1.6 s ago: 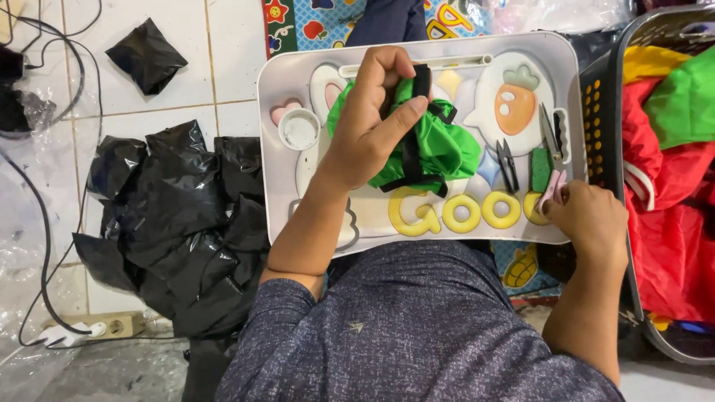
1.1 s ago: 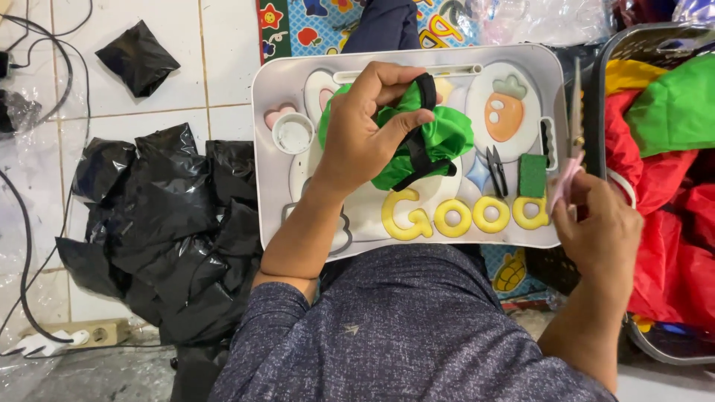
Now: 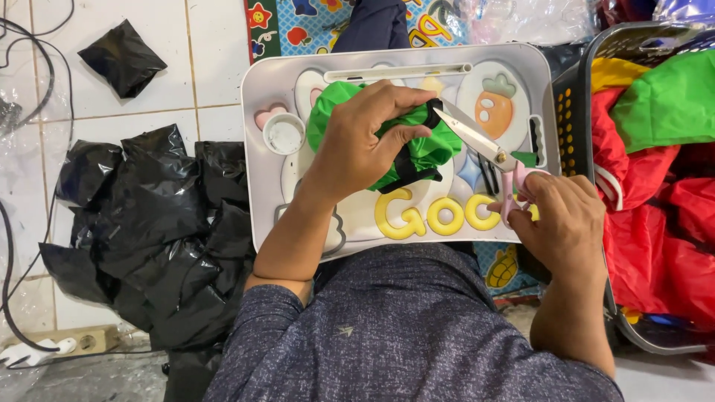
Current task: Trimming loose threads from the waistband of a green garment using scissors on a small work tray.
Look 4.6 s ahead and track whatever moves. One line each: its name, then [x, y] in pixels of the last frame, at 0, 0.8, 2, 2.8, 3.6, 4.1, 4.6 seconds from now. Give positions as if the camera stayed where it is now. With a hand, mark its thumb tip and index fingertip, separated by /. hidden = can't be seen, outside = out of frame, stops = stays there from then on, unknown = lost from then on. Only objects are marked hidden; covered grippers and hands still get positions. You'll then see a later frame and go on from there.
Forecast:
pink-handled scissors: [503, 159] [520, 165] [501, 162] [515, 161] [500, 164] stops
left hand: [419, 126]/[430, 99] [422, 125]/[431, 97] [423, 133]/[426, 107] [428, 126]/[419, 95] [429, 117]/[424, 91] [431, 116]/[423, 90] [429, 128]/[427, 100]
right hand: [498, 198]/[526, 188] [507, 199]/[536, 192] [507, 199]/[523, 194] [486, 213]/[521, 196] [484, 214]/[507, 195] [488, 209]/[512, 191] [509, 203]/[517, 200]

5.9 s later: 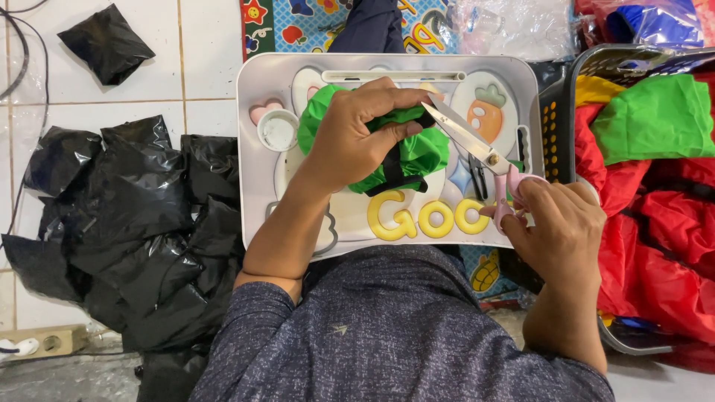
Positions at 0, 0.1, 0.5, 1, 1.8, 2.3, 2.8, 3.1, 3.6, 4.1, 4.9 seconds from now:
green garment with black waistband: [381, 140] [381, 139] [377, 138] [375, 138] [376, 137] [380, 138] [378, 135] [375, 134] [370, 132] [368, 130] [363, 128]
pink-handled scissors: [495, 161] [497, 159] [510, 161] [506, 156] [535, 151] [503, 155] [519, 159] [503, 162] [500, 160] [480, 162] [482, 157]
left hand: [414, 130]/[432, 99] [414, 130]/[429, 100] [413, 130]/[435, 100] [421, 135]/[429, 108] [414, 128]/[433, 97] [427, 122]/[422, 87] [426, 118]/[425, 86] [426, 111]/[418, 82] [423, 110]/[416, 78] [418, 101]/[410, 74] [415, 104]/[411, 79]
right hand: [494, 199]/[519, 192] [511, 196]/[522, 195] [496, 206]/[530, 189] [519, 197]/[536, 181] [518, 198]/[549, 183] [496, 204]/[528, 186] [500, 207]/[535, 193] [498, 208]/[525, 194] [504, 210]/[518, 197] [471, 219]/[490, 200] [469, 206]/[490, 202]

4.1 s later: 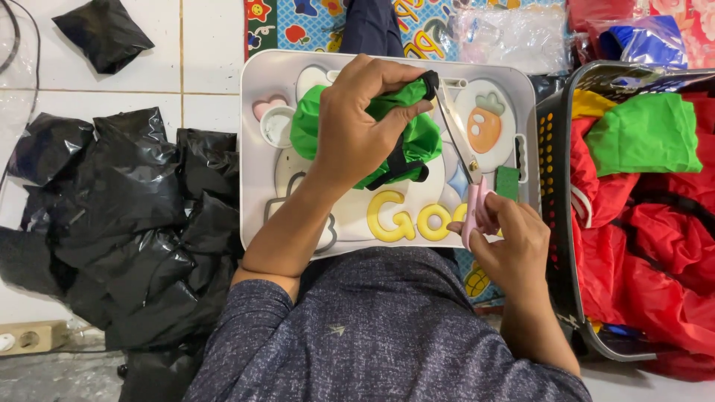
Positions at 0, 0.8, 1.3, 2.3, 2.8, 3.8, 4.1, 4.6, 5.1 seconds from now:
pink-handled scissors: [474, 169] [477, 164] [479, 168] [477, 172] [477, 173] [476, 176] [488, 171] [522, 166] [508, 176]
left hand: [424, 105]/[419, 78] [421, 108]/[420, 83] [429, 108]/[423, 82] [428, 113]/[426, 87] [418, 115]/[431, 91] [436, 117]/[428, 87] [436, 119]/[429, 90] [439, 117]/[444, 83] [431, 111]/[442, 82]
right hand: [463, 224]/[483, 206] [462, 211]/[483, 207] [470, 216]/[489, 207] [463, 217]/[488, 211] [463, 208]/[485, 216] [447, 215]/[483, 207] [457, 212]/[487, 204] [480, 206]/[511, 201] [470, 220]/[509, 206]

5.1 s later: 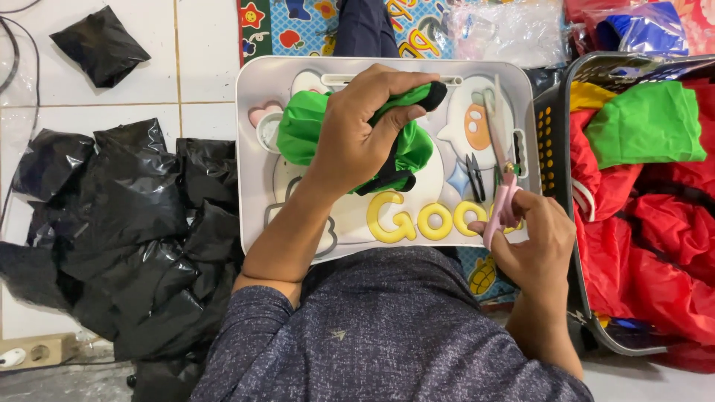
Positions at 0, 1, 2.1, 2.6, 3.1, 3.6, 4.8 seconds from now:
green garment with black waistband: [363, 135] [360, 135] [361, 135] [372, 141] [375, 154] [376, 155] [368, 151]
pink-handled scissors: [507, 171] [490, 167] [485, 168] [501, 174] [474, 173] [475, 165] [486, 182]
left hand: [423, 110]/[433, 80] [411, 113]/[434, 96] [412, 111]/[436, 91] [424, 108]/[421, 70] [425, 105]/[435, 94] [421, 95]/[427, 124] [422, 107]/[435, 92]
right hand: [471, 216]/[509, 201] [477, 211]/[504, 202] [483, 207]/[499, 211] [465, 215]/[502, 205] [448, 213]/[487, 202] [460, 206]/[483, 205] [466, 226]/[493, 215]

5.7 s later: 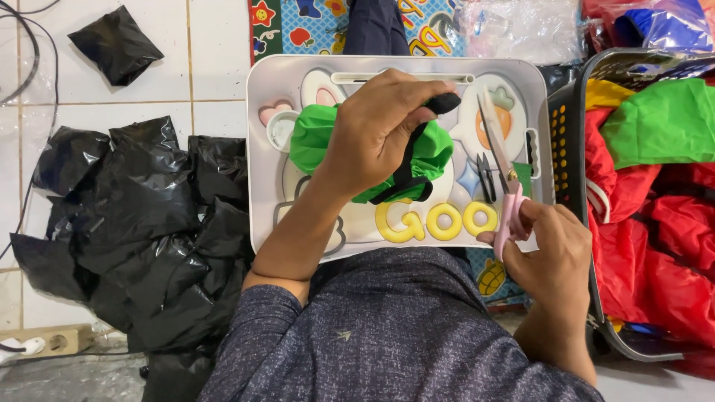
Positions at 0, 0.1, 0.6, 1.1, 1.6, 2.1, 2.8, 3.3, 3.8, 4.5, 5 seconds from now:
green garment with black waistband: [375, 146] [376, 146] [376, 141] [381, 141] [386, 144] [394, 149] [398, 140] [392, 143] [391, 140] [404, 141] [420, 129]
pink-handled scissors: [511, 178] [511, 178] [507, 177] [540, 169] [606, 76] [562, 71] [529, 154] [507, 163] [524, 166] [573, 148] [542, 149]
left hand: [425, 112]/[451, 90] [427, 110]/[452, 86] [427, 108]/[449, 80] [431, 106]/[430, 88] [456, 145]/[456, 141] [452, 140]/[456, 139] [436, 97]/[443, 88] [434, 100]/[438, 87] [428, 101]/[436, 85] [439, 102]/[441, 89] [413, 95]/[426, 74]
right hand: [478, 227]/[519, 216] [481, 227]/[518, 216] [498, 222]/[520, 213] [497, 215]/[533, 211] [469, 160]/[508, 135] [475, 135]/[489, 116] [461, 216]/[495, 201] [469, 218]/[484, 208] [472, 215]/[489, 213] [494, 199]/[518, 197] [521, 203]/[532, 191]

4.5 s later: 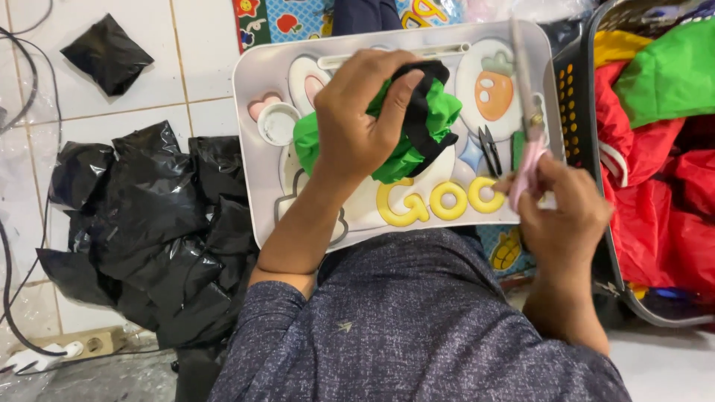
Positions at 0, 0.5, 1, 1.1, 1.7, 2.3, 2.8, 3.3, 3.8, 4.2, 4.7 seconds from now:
green garment with black waistband: [385, 125] [402, 110] [400, 114] [398, 114] [396, 118] [383, 124] stops
pink-handled scissors: hidden [552, 105] [543, 116] [541, 115] [535, 119] [530, 122] [514, 124] stops
black thread snips: [489, 152] [489, 152] [489, 152] [489, 152] [489, 152] [489, 152] [489, 152] [489, 152] [470, 154] [486, 149] [496, 153]
small green rectangular pad: [518, 147] [518, 147] [518, 147] [518, 147] [518, 147] [518, 147] [511, 143] [497, 131] stops
left hand: [418, 78]/[417, 63] [391, 73]/[399, 49] [404, 94]/[398, 74] [406, 97]/[398, 77] [410, 99]/[406, 80] [412, 103]/[408, 85] [410, 102]/[414, 73] [412, 108]/[406, 99] [413, 112]/[419, 77] [423, 120]/[418, 97] [431, 119]/[440, 118]
right hand: [505, 172]/[531, 166] [544, 170]/[556, 156] [542, 172]/[553, 166] [543, 172]/[554, 165] [533, 186]/[549, 171] [522, 160]/[529, 161] [527, 155]/[533, 155] [502, 160]/[507, 148] [483, 170]/[482, 165] [500, 170]/[501, 154] [479, 165]/[498, 125]

